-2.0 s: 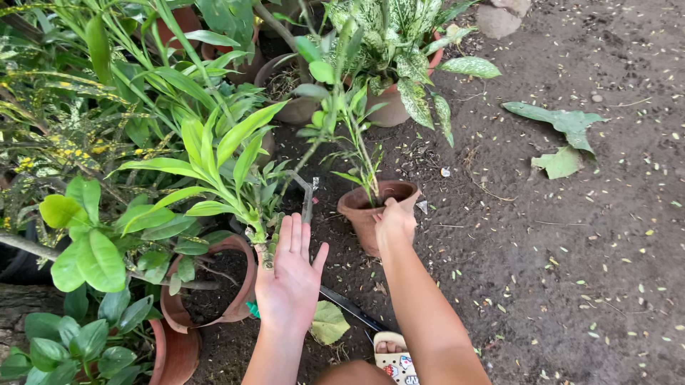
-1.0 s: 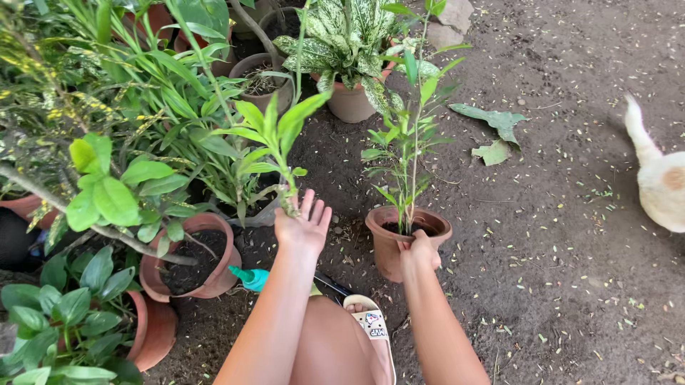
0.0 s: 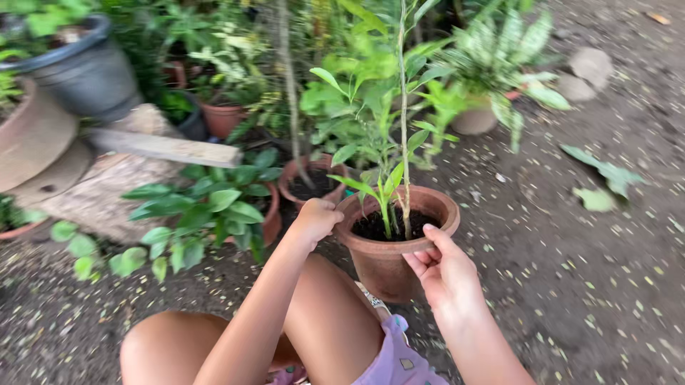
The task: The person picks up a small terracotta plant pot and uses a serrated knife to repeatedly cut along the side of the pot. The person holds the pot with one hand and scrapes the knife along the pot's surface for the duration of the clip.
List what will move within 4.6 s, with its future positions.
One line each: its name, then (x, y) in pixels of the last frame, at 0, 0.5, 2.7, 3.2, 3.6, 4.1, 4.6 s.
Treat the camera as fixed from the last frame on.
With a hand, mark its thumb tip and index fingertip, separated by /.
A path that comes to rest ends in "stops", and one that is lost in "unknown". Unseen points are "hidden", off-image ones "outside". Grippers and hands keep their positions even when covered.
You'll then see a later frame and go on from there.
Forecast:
small terracotta pot with plant: (394, 244) (297, 242) hidden hidden hidden (269, 179) (262, 173)
serrated knife with black handle: (486, 285) (486, 285) (486, 285) (404, 259) (424, 314) (325, 203) (248, 160)
left hand: (342, 216)/(341, 217) (252, 233)/(255, 236) unknown
right hand: (430, 229)/(432, 236) (314, 206)/(320, 207) (395, 277)/(396, 268) (423, 300)/(427, 294) (434, 355)/(449, 365) (382, 251)/(383, 259) (317, 196)/(321, 171)

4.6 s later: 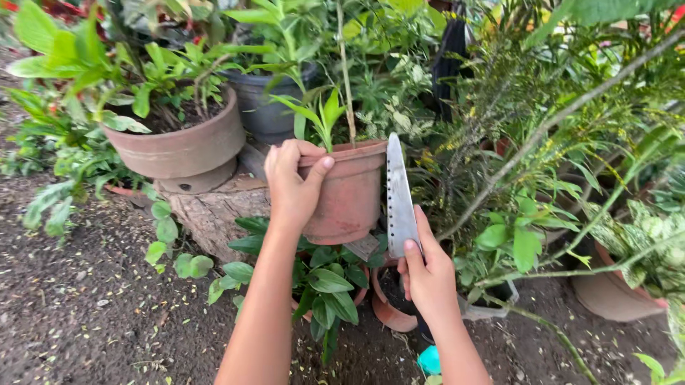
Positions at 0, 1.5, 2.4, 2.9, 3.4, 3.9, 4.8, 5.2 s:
small terracotta pot with plant: (342, 195) (348, 170) (343, 168) (349, 167) (341, 160) stops
serrated knife with black handle: (401, 214) (404, 198) (375, 197) (393, 185) (376, 187) (400, 165) (383, 166) (387, 171)
left hand: (332, 161)/(320, 156) (326, 133)/(322, 132) (325, 130)/(320, 130) (335, 129)/(334, 126) (321, 119)/(312, 125) (311, 120)/(305, 128) (309, 123)/(303, 131) (313, 125)/(306, 132)
right hand: (407, 244)/(417, 209) (422, 219)/(420, 192) (395, 223)/(395, 192) (413, 211)/(413, 194) (399, 227)/(394, 203) (420, 211)/(418, 184) (410, 214)/(405, 190) (416, 208)/(409, 186)

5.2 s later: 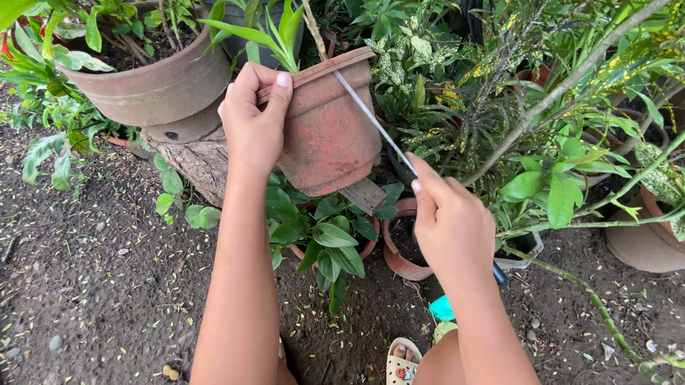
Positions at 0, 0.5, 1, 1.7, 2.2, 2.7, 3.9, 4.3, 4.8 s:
serrated knife with black handle: (385, 135) (387, 146) (390, 152) (390, 153) (377, 159) (393, 155) (400, 162) (405, 157) (397, 152)
left hand: (287, 75)/(280, 86) (288, 75)/(280, 85) (290, 76)/(282, 86) (293, 79)/(284, 87) (292, 77)/(284, 87) (291, 78)/(283, 88) (291, 79)/(283, 87) (296, 78)/(286, 87) (306, 79)/(295, 86)
right hand: (419, 184)/(411, 154) (421, 191)/(418, 171) (418, 187)/(419, 189) (411, 183)/(423, 208) (402, 194)/(419, 217) (414, 192)/(426, 214) (421, 196)/(436, 220) (427, 192)/(438, 208) (420, 215)/(418, 180)

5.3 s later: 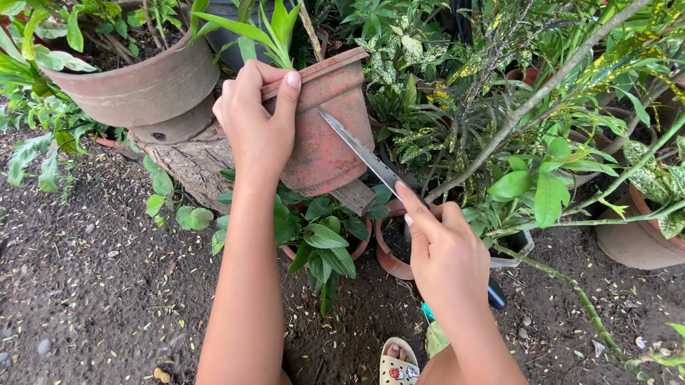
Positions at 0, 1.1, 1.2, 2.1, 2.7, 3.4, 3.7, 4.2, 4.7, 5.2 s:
serrated knife with black handle: (369, 159) (386, 152) (388, 152) (375, 162) (391, 163) (407, 150) (385, 154) (392, 147) (385, 146) (378, 145)
left hand: (295, 75)/(285, 83) (281, 77)/(271, 87) (281, 78)/(271, 86) (290, 76)/(280, 84) (294, 78)/(281, 85) (297, 80)/(284, 89) (296, 80)/(283, 88) (294, 80)/(283, 89) (288, 80)/(278, 88) (292, 84)/(281, 91)
right hand: (412, 220)/(399, 188) (422, 202)/(413, 174) (423, 201)/(414, 174) (403, 206)/(398, 182) (418, 207)/(415, 184) (435, 199)/(435, 176) (410, 199)/(412, 176) (416, 193)/(417, 171) (411, 197)/(406, 167) (411, 197)/(404, 169)

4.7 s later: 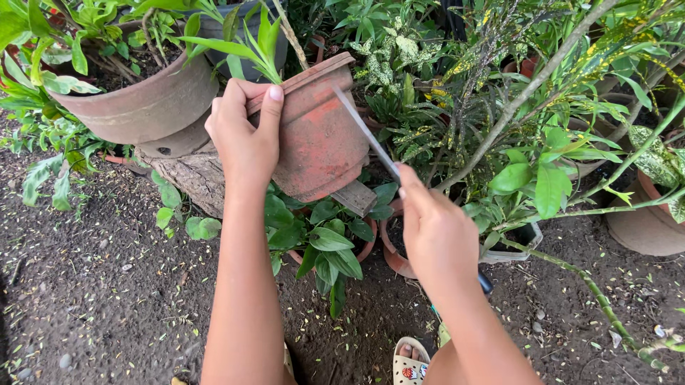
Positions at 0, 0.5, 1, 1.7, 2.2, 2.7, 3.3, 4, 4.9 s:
serrated knife with black handle: (377, 147) (370, 146) (380, 138) (369, 144) (391, 138) (361, 126) (353, 158) (379, 140) (411, 141)
left hand: (278, 88)/(269, 97) (282, 92)/(271, 99) (279, 91)/(270, 98) (277, 89)/(267, 97) (265, 67)/(257, 77) (276, 74)/(260, 85) (291, 83)/(285, 89) (284, 83)/(272, 106) (286, 85)/(277, 101)
right hand: (406, 195)/(398, 166) (405, 196)/(397, 168) (414, 188)/(408, 161) (401, 190)/(397, 167) (431, 194)/(422, 161) (400, 172)/(406, 149) (388, 194)/(392, 179) (410, 175)/(411, 171) (442, 162)/(452, 190)

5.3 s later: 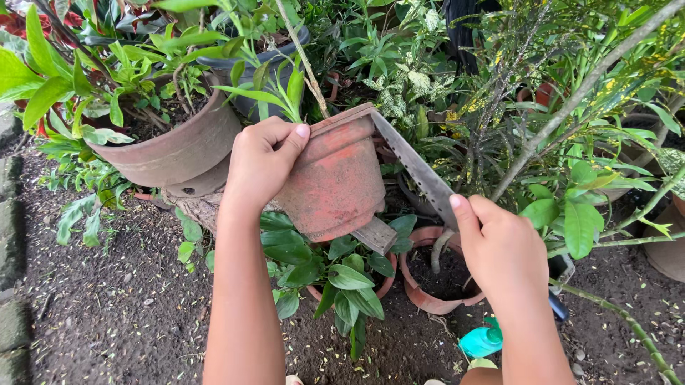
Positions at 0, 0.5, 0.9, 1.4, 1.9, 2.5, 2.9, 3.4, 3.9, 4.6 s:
serrated knife with black handle: (423, 176) (393, 172) (400, 170) (382, 174) (398, 176) (397, 179) (398, 179) (367, 196) (393, 183) (363, 182)
left hand: (306, 130)/(302, 134) (300, 123)/(289, 137) (300, 124)/(290, 140) (298, 123)/(288, 140) (297, 122)/(288, 139) (297, 122)/(288, 141) (296, 120)/(286, 139) (295, 120)/(286, 140) (298, 119)/(290, 139) (306, 118)/(302, 137)
right hand: (454, 197)/(465, 219) (432, 230)/(419, 184) (435, 224)/(422, 177) (426, 231)/(409, 188) (432, 228)/(419, 185) (426, 227)/(417, 188) (427, 226)/(417, 186) (399, 245)/(390, 204) (423, 231)/(415, 188) (421, 248)/(393, 192)

